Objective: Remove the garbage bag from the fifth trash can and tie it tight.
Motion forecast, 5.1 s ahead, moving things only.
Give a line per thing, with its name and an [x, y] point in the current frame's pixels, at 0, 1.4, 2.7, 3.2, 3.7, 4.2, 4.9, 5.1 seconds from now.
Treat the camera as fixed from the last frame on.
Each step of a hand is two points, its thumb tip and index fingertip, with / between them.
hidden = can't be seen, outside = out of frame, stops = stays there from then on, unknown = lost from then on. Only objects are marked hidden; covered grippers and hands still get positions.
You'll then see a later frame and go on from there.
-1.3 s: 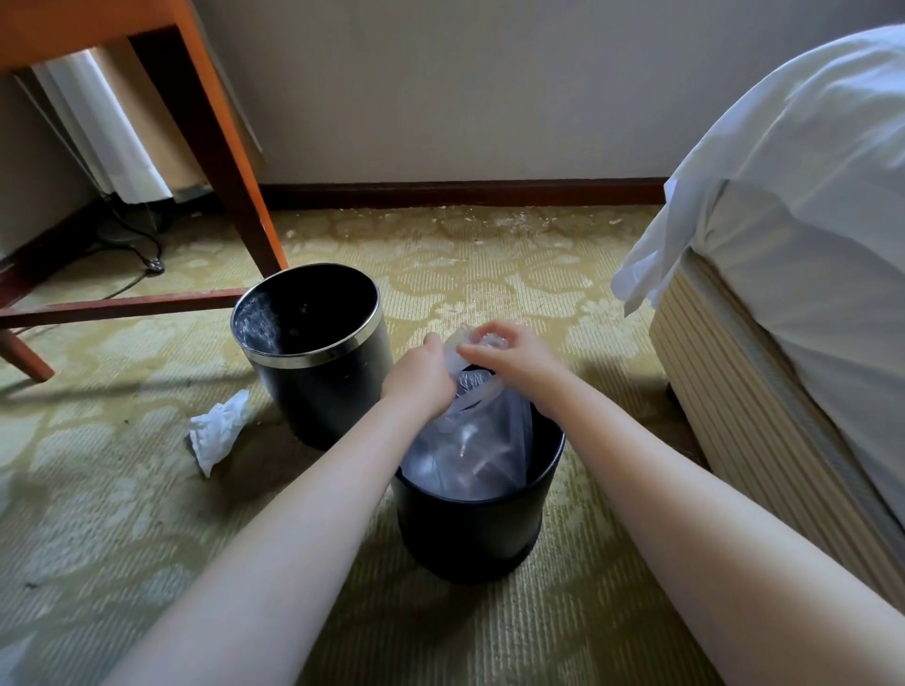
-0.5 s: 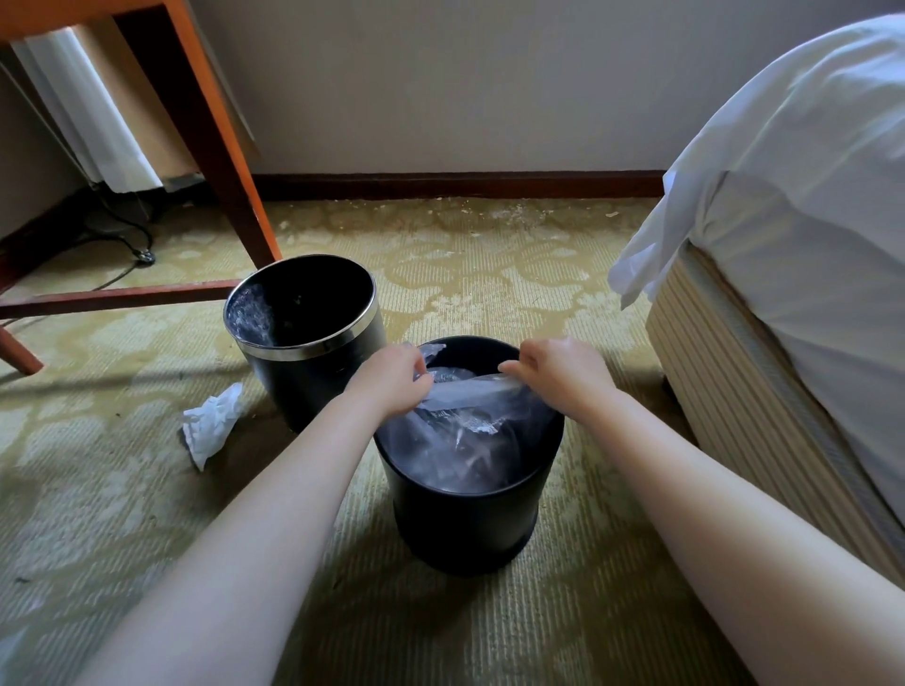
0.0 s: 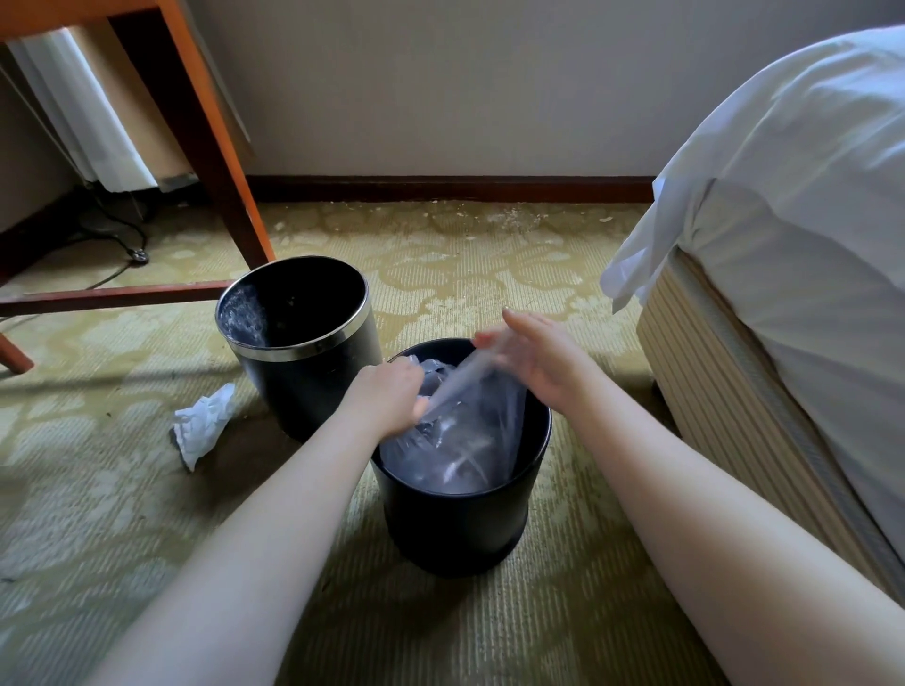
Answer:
left hand: [426, 389]/[411, 383] [485, 388]/[487, 377] [505, 378]/[484, 403] [477, 377]/[473, 377] [468, 378]/[455, 369] [457, 366]/[477, 357] [470, 388]/[469, 376] [460, 381]/[470, 365]
right hand: [495, 313]/[504, 330] [496, 317]/[487, 318] [534, 361]/[492, 347] [523, 367]/[521, 380] [488, 365]/[502, 383] [483, 373]/[488, 386] [489, 398]/[468, 356] [474, 389]/[485, 394]

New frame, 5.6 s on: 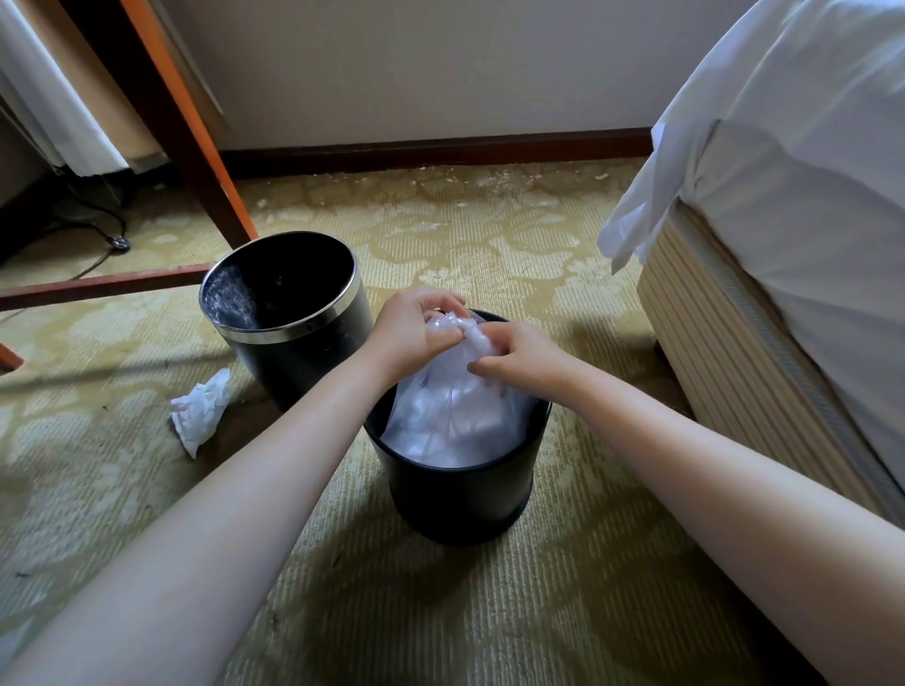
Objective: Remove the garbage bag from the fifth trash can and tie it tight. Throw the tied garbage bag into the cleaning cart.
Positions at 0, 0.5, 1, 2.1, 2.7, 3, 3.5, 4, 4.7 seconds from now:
filled translucent garbage bag: [455, 403] [459, 406] [458, 403] [463, 389] [342, 329] [207, 376] [165, 525] [234, 472] [234, 472]
left hand: [458, 332]/[468, 323] [470, 338]/[469, 338] [435, 341]/[429, 350] [485, 366]/[455, 344] [329, 215]/[330, 190] [200, 298]/[197, 268] [151, 467]/[140, 455] [204, 390]/[196, 393] [362, 71]/[357, 88]
right hand: [472, 363]/[471, 362] [480, 334]/[457, 318] [491, 326]/[495, 330] [510, 265]/[514, 265] [369, 211]/[384, 175] [244, 282]/[297, 280] [223, 428]/[225, 426] [248, 397]/[237, 375] [459, 64]/[451, 62]

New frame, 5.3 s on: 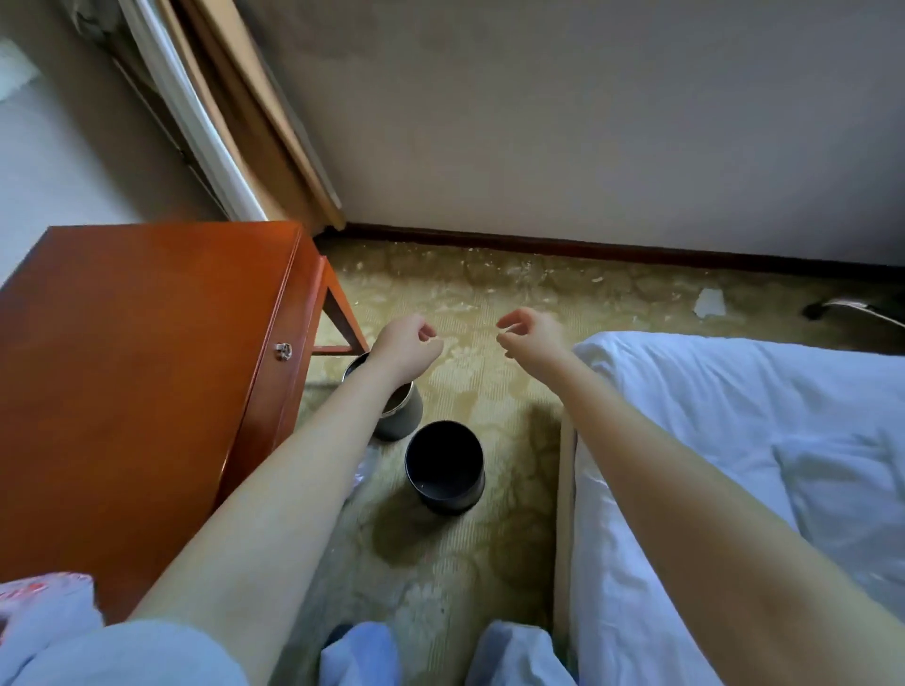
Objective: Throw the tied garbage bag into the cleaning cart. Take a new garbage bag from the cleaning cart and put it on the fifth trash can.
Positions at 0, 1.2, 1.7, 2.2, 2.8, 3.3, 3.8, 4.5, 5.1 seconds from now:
left hand: [438, 337]/[433, 335] outside unknown
right hand: [502, 333]/[496, 326] outside unknown

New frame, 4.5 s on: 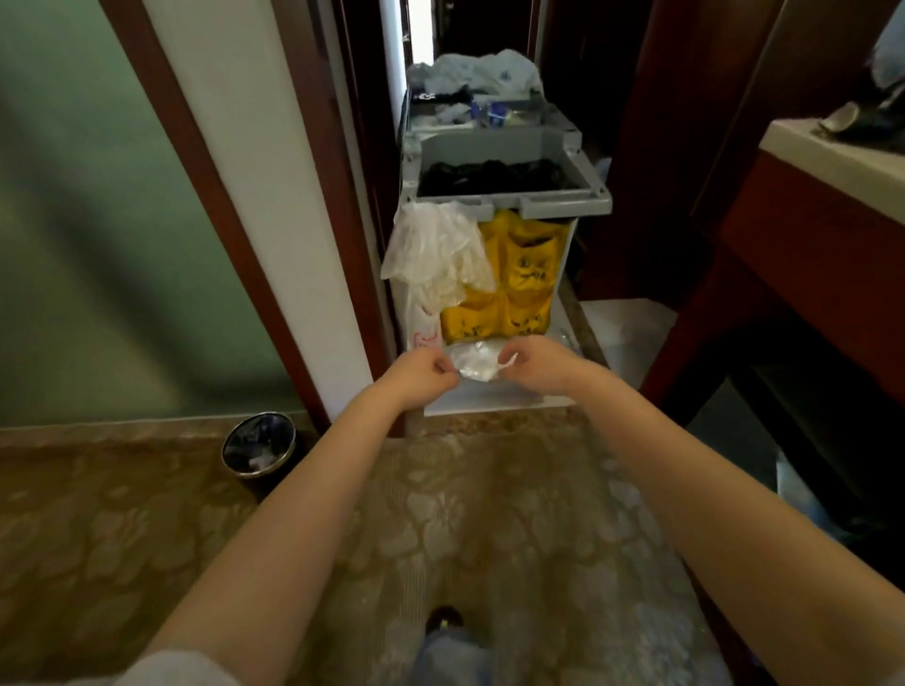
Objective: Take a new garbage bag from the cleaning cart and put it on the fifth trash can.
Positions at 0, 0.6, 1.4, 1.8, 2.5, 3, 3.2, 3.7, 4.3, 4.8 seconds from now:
empty clear garbage bag: [436, 255] [436, 255] [429, 254] [412, 213] [383, 230] [404, 242] [395, 236] [364, 199] [366, 291] [402, 522]
left hand: [460, 376]/[456, 376] [434, 265]/[429, 267] [435, 239]/[410, 228] [403, 180]/[409, 186] [402, 190]/[382, 184] [426, 212]/[401, 207] [405, 198]/[408, 201] [376, 177]/[379, 177] [410, 277]/[382, 270] [423, 460]/[369, 533]
right hand: [495, 369]/[498, 361] [471, 250]/[475, 238] [437, 223]/[449, 221] [431, 153]/[432, 162] [421, 208]/[417, 208] [434, 211]/[427, 213] [434, 213]/[436, 212] [433, 211]/[433, 210] [388, 238]/[384, 257] [372, 477]/[390, 459]

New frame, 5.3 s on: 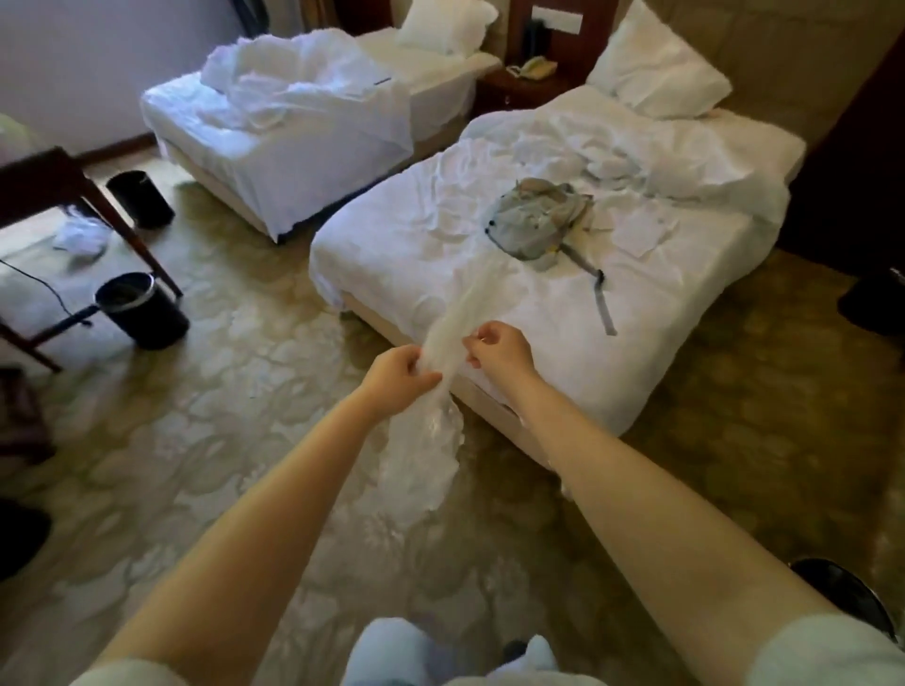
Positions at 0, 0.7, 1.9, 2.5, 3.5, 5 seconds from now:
empty clear garbage bag: [436, 389] [206, 231] [125, 99] [110, 57] [64, 58] [120, 176]
left hand: [442, 373]/[431, 375] [198, 217]/[194, 225] [118, 82]/[111, 79] [101, 48]/[94, 45] [58, 59]/[54, 58] [120, 175]/[117, 178]
right hand: [463, 338]/[468, 345] [199, 230]/[218, 231] [137, 84]/[139, 84] [121, 50]/[123, 55] [78, 65]/[81, 66] [127, 173]/[124, 170]

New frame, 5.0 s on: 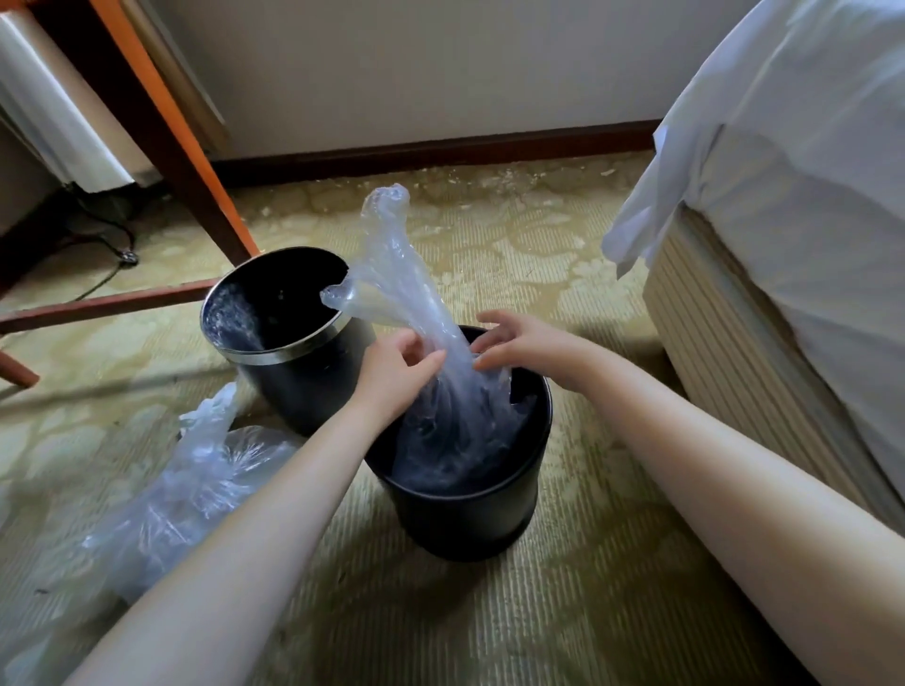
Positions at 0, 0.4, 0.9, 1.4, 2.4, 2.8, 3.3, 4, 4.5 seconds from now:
empty clear garbage bag: [438, 361] [446, 355] [453, 360] [457, 377] [451, 379] [462, 367] [463, 371] [473, 376] [478, 353]
left hand: [441, 353]/[424, 368] [407, 371]/[393, 371] [434, 343]/[422, 335] [428, 322]/[412, 319] [389, 314]/[368, 334] [435, 301]/[429, 283] [373, 294]/[355, 314] [415, 279]/[407, 295] [432, 393]/[430, 391]
right hand: [472, 369]/[472, 324] [514, 334]/[511, 333] [500, 333]/[493, 332] [489, 310]/[500, 316] [504, 301]/[554, 225] [462, 325]/[454, 249] [491, 296]/[513, 306] [496, 334]/[504, 346] [543, 298]/[545, 305]

